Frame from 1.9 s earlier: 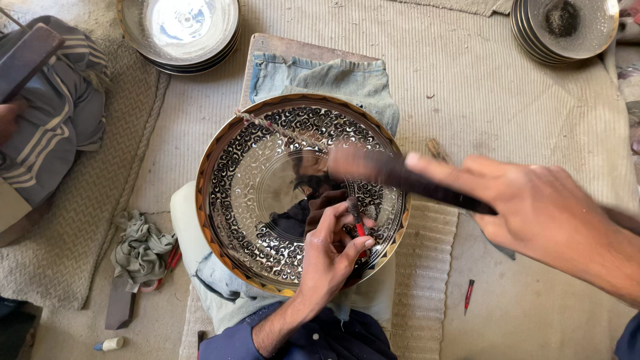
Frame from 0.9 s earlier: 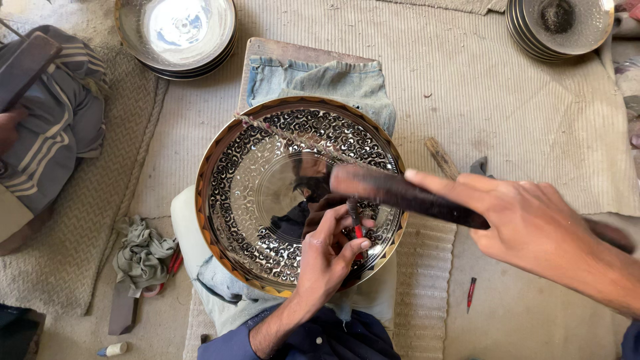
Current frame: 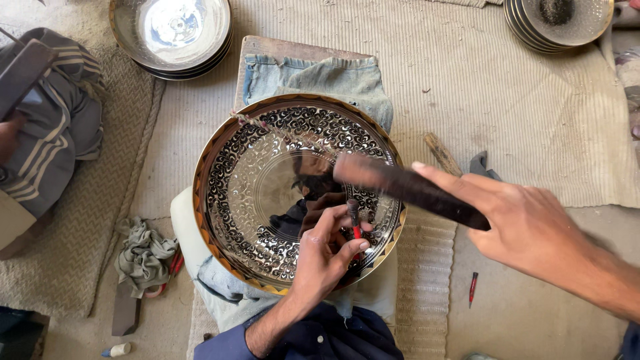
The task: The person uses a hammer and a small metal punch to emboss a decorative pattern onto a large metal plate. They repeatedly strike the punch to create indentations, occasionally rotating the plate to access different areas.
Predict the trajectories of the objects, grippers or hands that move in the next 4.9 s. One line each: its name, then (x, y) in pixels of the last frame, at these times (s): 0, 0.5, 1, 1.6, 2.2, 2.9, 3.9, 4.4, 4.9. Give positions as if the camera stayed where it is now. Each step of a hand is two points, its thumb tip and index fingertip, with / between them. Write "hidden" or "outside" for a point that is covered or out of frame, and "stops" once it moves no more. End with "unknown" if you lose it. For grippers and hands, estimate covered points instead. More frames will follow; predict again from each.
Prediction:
dark wooden mallet stick: (450, 203) (453, 203) (454, 212) (449, 202) (452, 219) (445, 222) (441, 249) (473, 237) (460, 227)
right hand: (480, 225)/(422, 161) (482, 232)/(421, 173) (459, 222)/(423, 167) (454, 226)/(414, 165) (461, 232)/(419, 174) (460, 240)/(416, 175) (415, 275)/(427, 258) (451, 270)/(483, 206) (462, 257)/(434, 193)

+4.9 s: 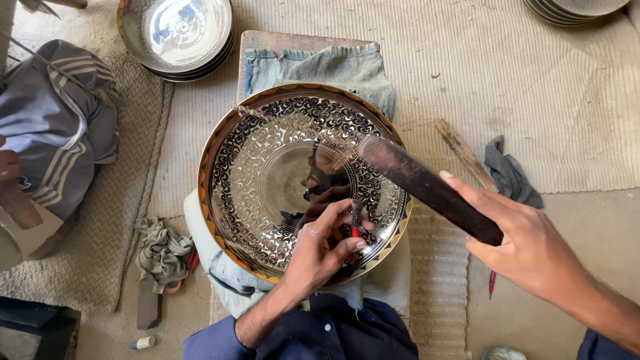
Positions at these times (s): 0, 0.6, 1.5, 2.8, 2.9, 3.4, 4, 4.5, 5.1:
dark wooden mallet stick: (465, 213) (462, 223) (456, 221) (452, 230) (459, 215) (448, 231) (441, 239) (442, 236) (433, 248)
small red metal punch: (355, 230) (354, 232) (353, 234) (351, 237) (351, 236) (351, 237) (346, 241) (345, 242) (340, 242)
left hand: (361, 242)/(355, 202) (360, 244)/(357, 203) (359, 248)/(355, 209) (354, 250)/(356, 215) (354, 250)/(355, 214) (351, 251)/(354, 217) (351, 253)/(355, 217) (348, 255)/(354, 219) (342, 253)/(346, 219)
right hand: (470, 244)/(435, 179) (468, 243)/(436, 177) (472, 245)/(428, 186) (468, 250)/(438, 181) (467, 251)/(442, 179) (457, 255)/(438, 186) (452, 267)/(433, 195) (447, 269)/(426, 194) (448, 270)/(424, 200)

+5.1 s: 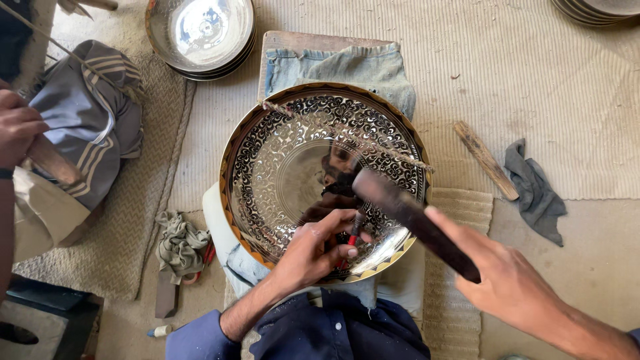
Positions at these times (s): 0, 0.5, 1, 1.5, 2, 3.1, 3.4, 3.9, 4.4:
dark wooden mallet stick: (447, 248) (449, 242) (452, 244) (447, 248) (437, 257) (439, 256) (431, 274) stops
small red metal punch: (353, 238) (352, 238) (353, 238) (352, 239) (351, 240) (346, 242) (345, 243) (344, 247) (342, 247)
left hand: (354, 249)/(360, 216) (352, 251)/(358, 216) (354, 253)/(361, 214) (350, 254)/(361, 217) (346, 254)/(360, 218) (343, 257)/(358, 224) (343, 258)/(360, 225) (341, 258)/(359, 229) (339, 257)/(358, 232)
right hand: (462, 271)/(440, 199) (457, 275)/(438, 198) (450, 277)/(436, 200) (449, 280)/(444, 206) (447, 279)/(436, 207) (440, 291)/(437, 218) (441, 294)/(432, 220) (438, 296)/(440, 222) (433, 300)/(437, 230)

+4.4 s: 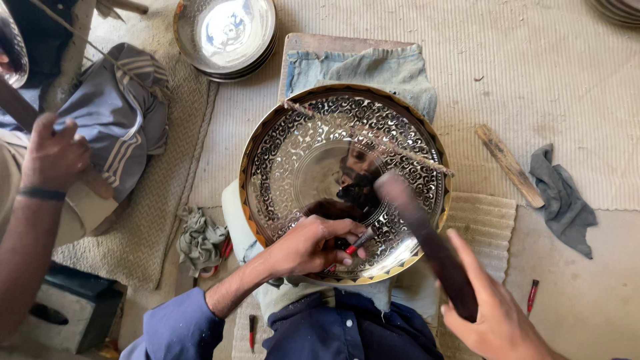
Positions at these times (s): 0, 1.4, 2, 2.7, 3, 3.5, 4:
dark wooden mallet stick: (448, 275) (452, 278) (441, 290) (434, 290) (429, 290) (432, 285) (440, 280)
small red metal punch: (353, 248) (339, 236) (347, 241) stops
left hand: (350, 258)/(370, 233) (341, 248)/(357, 225) (345, 257)/(362, 219) (346, 253)/(366, 218) (347, 259)/(367, 222) stops
right hand: (447, 306)/(453, 234) (434, 310)/(465, 242) (421, 320)/(455, 257) (426, 311)/(450, 247) (425, 308)/(443, 249) stops

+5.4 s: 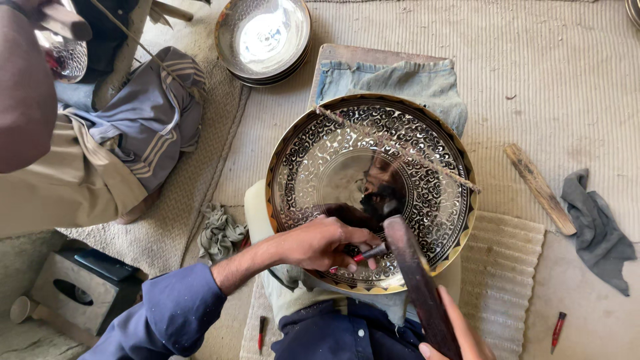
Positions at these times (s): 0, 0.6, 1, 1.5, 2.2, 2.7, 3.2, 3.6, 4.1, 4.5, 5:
dark wooden mallet stick: (432, 312) (452, 312) (441, 314) (455, 315) (447, 312) (443, 313) (432, 314) (443, 307) (450, 302) (429, 310) (439, 305)
small red metal punch: (361, 257) (360, 254) (357, 256) (355, 255) (353, 255) (352, 253) (351, 252) (348, 249) stops
left hand: (356, 270)/(383, 248) (353, 269)/(381, 253) (350, 271)/(379, 249) (348, 271)/(378, 249) (343, 268)/(373, 249) (342, 266)/(372, 247) (341, 264)/(372, 247) (338, 262)/(368, 244) (336, 260)/(366, 245) stops
right hand: (429, 339)/(455, 290) (425, 340)/(458, 295) (421, 345)/(452, 298) (424, 344)/(457, 299) (413, 351)/(435, 300) (420, 349)/(448, 295) (419, 347)/(448, 294) (419, 343)/(447, 295) (415, 344)/(435, 288) (417, 343)/(442, 290) (420, 340)/(445, 289)

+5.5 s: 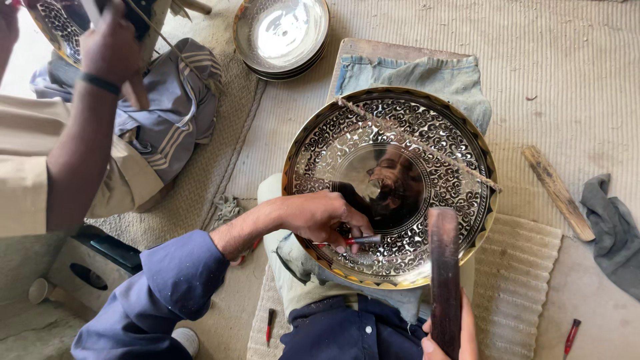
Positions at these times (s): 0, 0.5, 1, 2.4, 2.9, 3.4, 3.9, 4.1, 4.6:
dark wooden mallet stick: (446, 308) (429, 311) (518, 307) (527, 259) (534, 244) (529, 252) (529, 235) (528, 234) (524, 250)
small red metal punch: (354, 241) (352, 240) (370, 202) (399, 222) (398, 220) (397, 223) (396, 222) (394, 224) (392, 226)
left hand: (344, 252)/(374, 240) (341, 250)/(370, 239) (375, 218)/(376, 181) (402, 233)/(403, 202) (397, 234)/(403, 202) (398, 233)/(401, 201) (394, 232)/(403, 202) (395, 235)/(404, 205) (393, 237)/(402, 206)
right hand: (419, 341)/(446, 290) (421, 343)/(448, 290) (460, 296)/(499, 278) (535, 283)/(514, 222) (542, 271)/(522, 201) (540, 263)/(506, 199) (536, 255)/(514, 192) (537, 255)/(514, 194) (531, 253)/(516, 198)

